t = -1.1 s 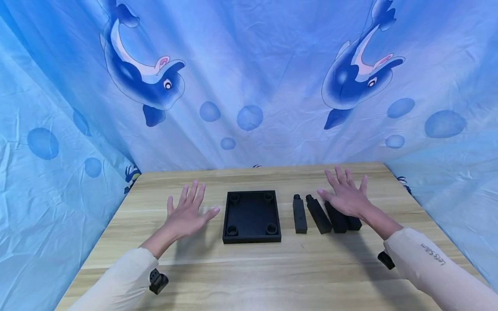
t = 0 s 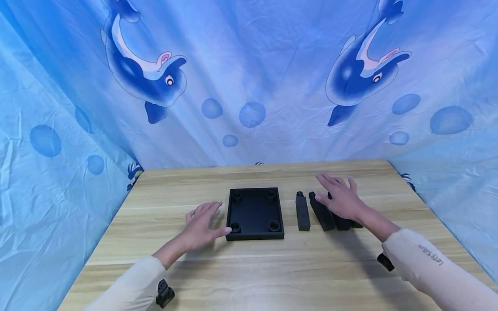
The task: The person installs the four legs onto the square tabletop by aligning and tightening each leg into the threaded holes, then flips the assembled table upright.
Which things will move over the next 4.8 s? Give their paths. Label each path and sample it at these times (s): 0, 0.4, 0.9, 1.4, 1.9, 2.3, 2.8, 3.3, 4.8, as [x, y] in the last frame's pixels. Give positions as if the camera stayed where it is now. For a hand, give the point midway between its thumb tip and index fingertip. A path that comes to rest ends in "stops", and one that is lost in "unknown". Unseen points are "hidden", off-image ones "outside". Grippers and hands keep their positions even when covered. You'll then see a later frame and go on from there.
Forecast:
black square table leg: [303, 212] [303, 212] [303, 212] [302, 212] [299, 206] [300, 197] [295, 180] [283, 175] [237, 182]
left hand: [221, 216] [224, 224] [229, 225] stops
right hand: [314, 186] [306, 199] [301, 216] [301, 222] [297, 208] [296, 197] [293, 179] [281, 169] [230, 173]

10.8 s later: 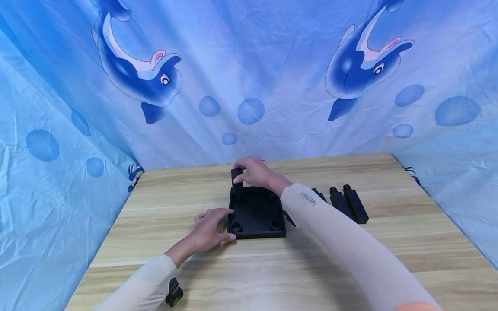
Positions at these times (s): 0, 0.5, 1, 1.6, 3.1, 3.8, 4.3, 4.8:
black square table leg: [321, 197] [321, 197] [321, 197] [321, 197] [321, 197] [321, 197] [321, 197] [327, 211]
right hand: [227, 177] [224, 175] [229, 179] [227, 176] [233, 172] [284, 188] [317, 203] [325, 219]

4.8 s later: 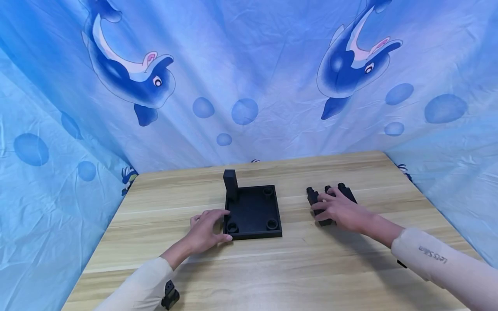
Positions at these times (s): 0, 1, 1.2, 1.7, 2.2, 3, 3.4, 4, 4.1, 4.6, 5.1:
black square table leg: [319, 206] [310, 204] [306, 202] [305, 189] [289, 180] [267, 175] [266, 177] stops
right hand: [320, 216] [314, 214] [307, 206] [302, 178] [290, 166] [266, 165] [264, 168] [260, 171] [258, 171] [255, 173] [257, 175]

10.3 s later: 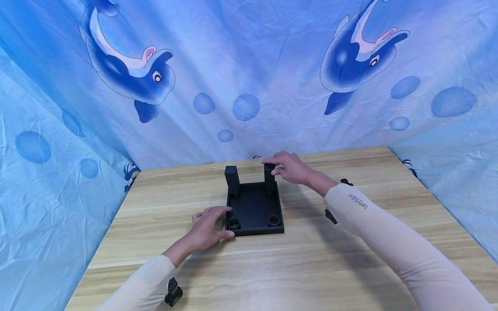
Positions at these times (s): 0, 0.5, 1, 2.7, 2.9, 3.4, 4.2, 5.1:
black square table leg: hidden hidden hidden [339, 206] [339, 206] [339, 206] [339, 202] [324, 202]
right hand: [262, 168] [262, 167] [262, 167] [311, 191] [319, 195] [339, 205] [340, 214] [322, 202]

